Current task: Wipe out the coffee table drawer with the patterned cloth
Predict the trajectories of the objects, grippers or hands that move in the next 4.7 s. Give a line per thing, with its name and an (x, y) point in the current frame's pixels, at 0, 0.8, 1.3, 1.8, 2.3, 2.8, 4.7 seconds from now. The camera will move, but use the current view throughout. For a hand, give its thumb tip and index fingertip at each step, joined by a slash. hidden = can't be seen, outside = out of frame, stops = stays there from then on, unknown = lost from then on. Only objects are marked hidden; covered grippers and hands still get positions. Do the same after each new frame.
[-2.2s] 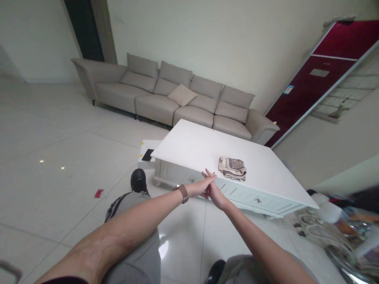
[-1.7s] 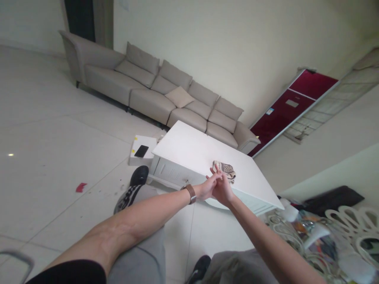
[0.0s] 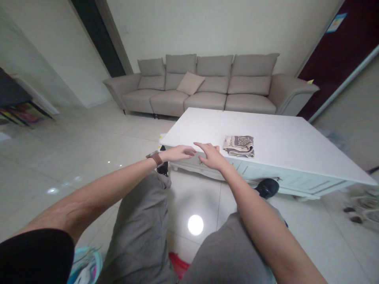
left hand: (192, 158)/(197, 155) (203, 167)/(206, 164) (214, 171)/(215, 164) unknown
right hand: (199, 157)/(193, 144) (211, 140)/(208, 142) (211, 145)/(210, 147) (217, 147)/(216, 149) (226, 162)/(224, 161) (219, 159)/(218, 158) (216, 161)/(214, 160)

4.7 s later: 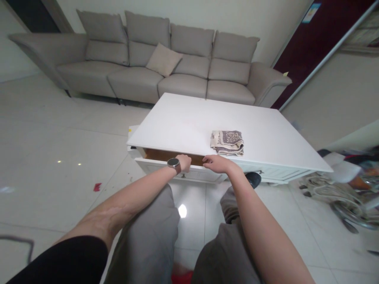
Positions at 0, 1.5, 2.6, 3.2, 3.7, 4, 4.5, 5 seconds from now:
patterned cloth: (227, 142) (227, 142) (227, 142) (228, 145) (227, 145) (227, 144) (226, 145) (199, 150)
white-fronted wooden drawer: (183, 166) (164, 166) (166, 172) (169, 175) (169, 179) (169, 181) (169, 181) (155, 183)
left hand: (188, 172)/(188, 166) (175, 187)/(181, 179) (177, 185)/(183, 185) (178, 190)/(183, 190) (176, 200)/(180, 199) (175, 203)/(180, 203) (175, 208)/(177, 209) (180, 162)/(187, 168)
right hand: (205, 165)/(202, 162) (212, 152)/(213, 150) (223, 157)/(223, 147) (224, 156)/(224, 151) (224, 155)/(223, 151) (224, 155)/(223, 151) (226, 156)/(223, 151) (205, 154)/(205, 149)

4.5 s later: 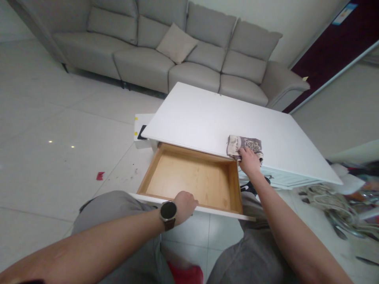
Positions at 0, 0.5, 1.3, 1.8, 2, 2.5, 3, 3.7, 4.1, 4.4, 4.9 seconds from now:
patterned cloth: (245, 148) (224, 151) (202, 163) (202, 169) (205, 169) (200, 168) (201, 164) (198, 160) (198, 162) (200, 170) (195, 168)
white-fronted wooden drawer: (193, 182) (199, 190) stops
left hand: (190, 207)/(192, 208) (204, 162)/(208, 168) (201, 165)/(209, 158) (202, 160)/(209, 157) (203, 163)/(206, 160) (201, 164)/(203, 160) (193, 155)/(198, 152) (188, 151)/(192, 146) (190, 152)/(195, 149) (196, 159)/(202, 158) (200, 161)/(200, 155)
right hand: (243, 159)/(239, 153) (229, 156)/(228, 151) (205, 174)/(205, 156) (210, 172)/(201, 158) (219, 159)/(209, 152) (203, 173)/(194, 163) (216, 162)/(213, 149) (220, 159)/(228, 159) (215, 163)/(218, 146) (211, 162)/(203, 156) (194, 184)/(189, 165)

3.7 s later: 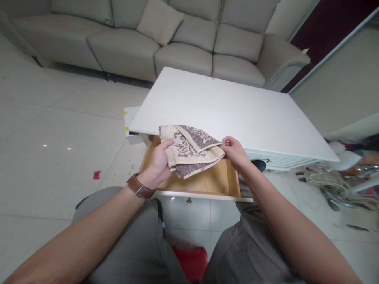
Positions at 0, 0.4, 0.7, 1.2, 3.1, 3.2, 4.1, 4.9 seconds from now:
patterned cloth: (189, 150) (190, 152) (193, 160) (187, 159) (185, 154) (163, 151) (216, 160) (163, 157)
white-fronted wooden drawer: (191, 181) (191, 181) (191, 181) (191, 181) (181, 175) (181, 174) stops
left hand: (177, 141)/(182, 136) (181, 143)/(187, 139) (188, 150)/(194, 147) (192, 151)/(192, 144) (185, 197)/(191, 200) unknown
right hand: (214, 147)/(223, 146) (208, 152)/(211, 134) (204, 151)/(196, 145) (187, 175)/(181, 156) (186, 154)/(188, 146) (167, 150)/(167, 143) (217, 163)/(213, 156) (160, 164)/(157, 160)

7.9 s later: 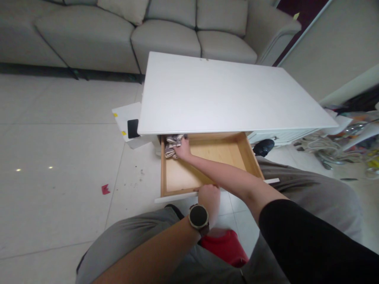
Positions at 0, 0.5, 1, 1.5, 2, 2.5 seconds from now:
patterned cloth: (174, 146) (165, 151) (174, 170) (213, 147) (227, 151) (224, 151)
right hand: (175, 145)/(177, 139) (170, 159)/(166, 151) (177, 172)/(170, 175) (215, 150)/(212, 150) (233, 156)/(225, 152) (229, 156)/(224, 152)

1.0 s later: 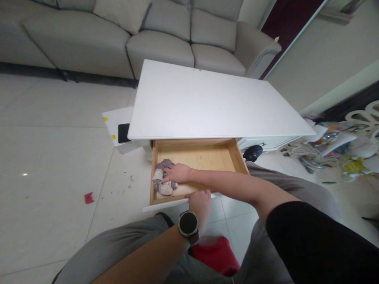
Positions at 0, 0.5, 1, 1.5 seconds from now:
patterned cloth: (165, 177) (204, 153) (218, 156) (216, 157)
right hand: (168, 178)/(160, 182) (206, 155)/(204, 156) (223, 162)/(216, 157) (220, 161)/(215, 158)

